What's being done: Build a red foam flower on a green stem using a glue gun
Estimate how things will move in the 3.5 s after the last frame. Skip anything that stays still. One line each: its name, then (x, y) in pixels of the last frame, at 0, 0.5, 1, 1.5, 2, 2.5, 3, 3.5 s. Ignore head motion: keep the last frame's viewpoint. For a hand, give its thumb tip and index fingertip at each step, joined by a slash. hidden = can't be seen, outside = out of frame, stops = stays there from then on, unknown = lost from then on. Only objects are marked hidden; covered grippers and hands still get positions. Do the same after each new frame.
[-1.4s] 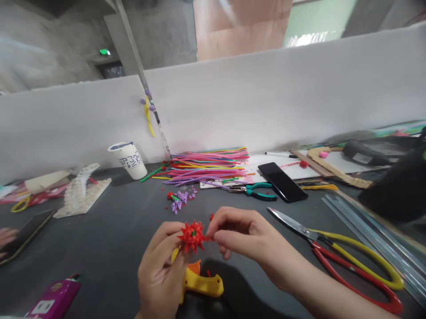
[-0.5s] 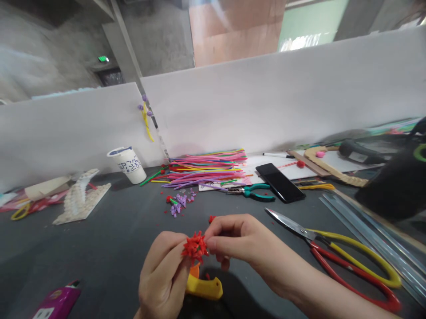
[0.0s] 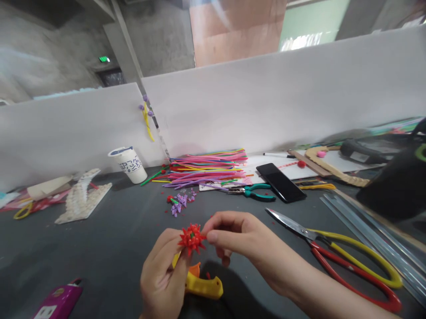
red foam flower on green stem: (192, 239) (192, 238) (194, 239) (195, 240) (195, 240) (189, 227) (199, 229) (190, 218)
left hand: (188, 244)/(200, 241) (186, 246)/(200, 241) (187, 248)/(202, 245) (187, 248)/(202, 245) (187, 249)/(200, 244) (193, 237)/(193, 240) (202, 238)/(199, 252) (193, 225)/(197, 232)
right hand: (203, 239)/(204, 244) (200, 248)/(205, 250) (200, 247)/(207, 250) (200, 245)/(207, 250) (200, 244)/(206, 248) (208, 232)/(209, 234) (208, 234)/(201, 235) (215, 227)/(212, 235)

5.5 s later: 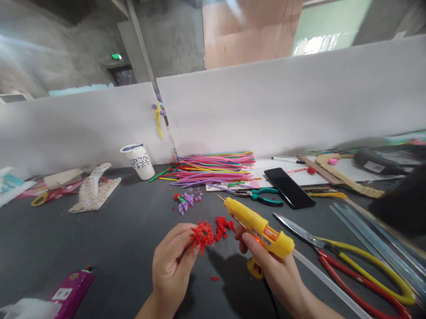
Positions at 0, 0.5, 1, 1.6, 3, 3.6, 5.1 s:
red foam flower on green stem: (203, 235) (208, 236) (193, 217) (197, 218) (197, 218) (197, 218) (200, 207)
yellow glue gun: (260, 230) (254, 228) (250, 240) (233, 244) (229, 245) (229, 244) (204, 260)
left hand: (194, 241)/(205, 244) (200, 240)/(211, 241) (199, 223)/(198, 233) (202, 224)/(198, 239) (201, 223)/(198, 239) (201, 223)/(198, 240) (204, 213)/(205, 222)
right hand: (240, 230)/(239, 236) (232, 240)/(230, 243) (234, 255)/(249, 267) (228, 256)/(244, 274) (225, 256)/(242, 276) (225, 257)/(241, 276) (236, 235)/(233, 237)

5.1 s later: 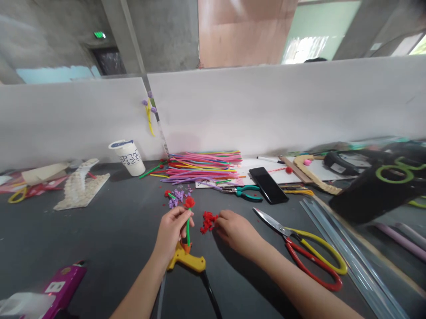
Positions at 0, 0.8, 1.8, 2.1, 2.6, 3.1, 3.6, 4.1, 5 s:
red foam flower on green stem: (189, 205) (190, 205) (197, 212) (197, 212) (198, 213) (199, 216) (191, 216) stops
small red foam petal: (214, 222) (201, 214) (202, 213) (201, 215) (202, 215) (204, 218) (199, 215) stops
left hand: (193, 210)/(193, 217) (194, 212)/(196, 213) (199, 219)/(197, 228) (199, 221)/(198, 229) (198, 222)/(200, 229) (197, 224)/(202, 231) (187, 224)/(194, 222) stops
right hand: (221, 228)/(218, 230) (204, 219)/(203, 212) (208, 213)/(203, 219) (206, 214)/(202, 219) (205, 221)/(200, 221) (208, 224)/(203, 222) (203, 221)/(201, 223) (199, 220)/(201, 224) (198, 220)/(201, 225)

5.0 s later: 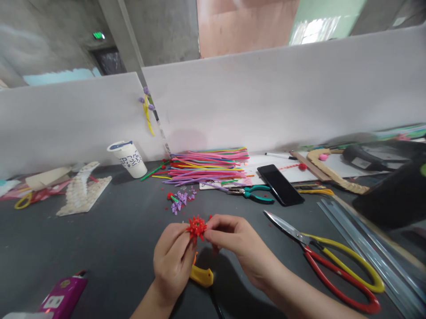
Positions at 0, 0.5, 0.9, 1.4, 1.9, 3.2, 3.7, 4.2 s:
red foam flower on green stem: (196, 228) (197, 229) (197, 229) (197, 229) (198, 229) (193, 223) (186, 210) (157, 204)
yellow glue gun: (197, 275) (197, 275) (197, 275) (197, 275) (197, 275) (197, 275) (187, 267) (191, 253)
left hand: (193, 236)/(200, 237) (193, 237)/(201, 240) (194, 239)/(200, 240) (194, 238)/(200, 240) (194, 238)/(202, 239) (193, 232)/(200, 232) (191, 220)/(194, 223) (161, 210)/(168, 216)
right hand: (201, 234)/(205, 238) (201, 236)/(208, 240) (202, 236)/(208, 241) (202, 236)/(208, 242) (202, 236)/(208, 242) (205, 227)/(208, 236) (193, 274)/(191, 259) (206, 264)/(196, 258)

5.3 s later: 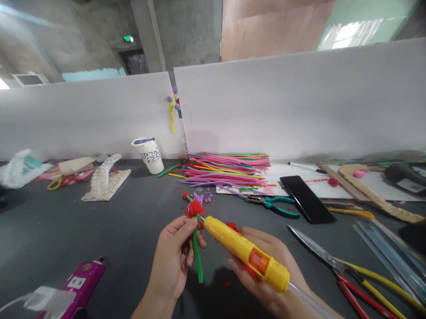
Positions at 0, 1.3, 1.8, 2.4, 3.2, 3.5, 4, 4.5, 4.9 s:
red foam flower on green stem: (195, 210) (195, 210) (194, 210) (181, 201) (199, 207) (206, 212) (207, 211) (220, 223) (223, 227)
yellow glue gun: (246, 253) (245, 255) (244, 254) (212, 253) (214, 287) stops
small red foam petal: (228, 284) (228, 284) (228, 284) hidden hidden (222, 274) (220, 233) (229, 230) (230, 229)
left hand: (199, 218)/(200, 230) (198, 217)/(199, 232) (198, 217)/(200, 229) (185, 209)/(189, 215) (205, 215)/(207, 222) (212, 219)/(214, 227) (212, 220)/(214, 229) (223, 232)/(226, 244) (226, 235)/(230, 250)
right hand: (230, 253)/(242, 267) (227, 253)/(242, 272) (227, 253)/(241, 271) (218, 270)/(217, 263) (230, 270)/(230, 278) (229, 270)/(225, 272) (230, 245)/(219, 241) (236, 231)/(232, 235) (235, 229)/(230, 233)

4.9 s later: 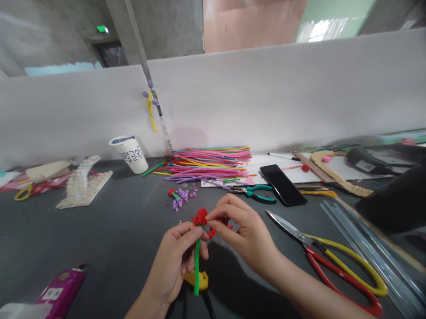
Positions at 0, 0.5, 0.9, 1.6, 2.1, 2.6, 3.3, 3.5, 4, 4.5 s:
red foam flower on green stem: (200, 218) (200, 219) (198, 218) (188, 228) (195, 230) (195, 231) (196, 230) (196, 230) (191, 227) (195, 230)
small red foam petal: (206, 219) (206, 221) (204, 221) (201, 228) (206, 231) (206, 233) (206, 230) stops
left hand: (203, 225)/(208, 239) (206, 227)/(205, 241) (202, 226)/(203, 242) (189, 232)/(200, 232) (196, 237)/(207, 237) (189, 239)/(210, 233) (191, 238)/(206, 237) (189, 238)/(206, 239) (189, 234)/(201, 230) (194, 236)/(208, 239)
right hand: (211, 219)/(206, 223) (210, 222)/(207, 229) (211, 224)/(207, 226) (205, 228)/(203, 233) (206, 232)/(208, 237) (204, 234)/(209, 238) (205, 234)/(208, 237) (204, 234)/(209, 236) (206, 231)/(204, 233) (204, 228)/(208, 238)

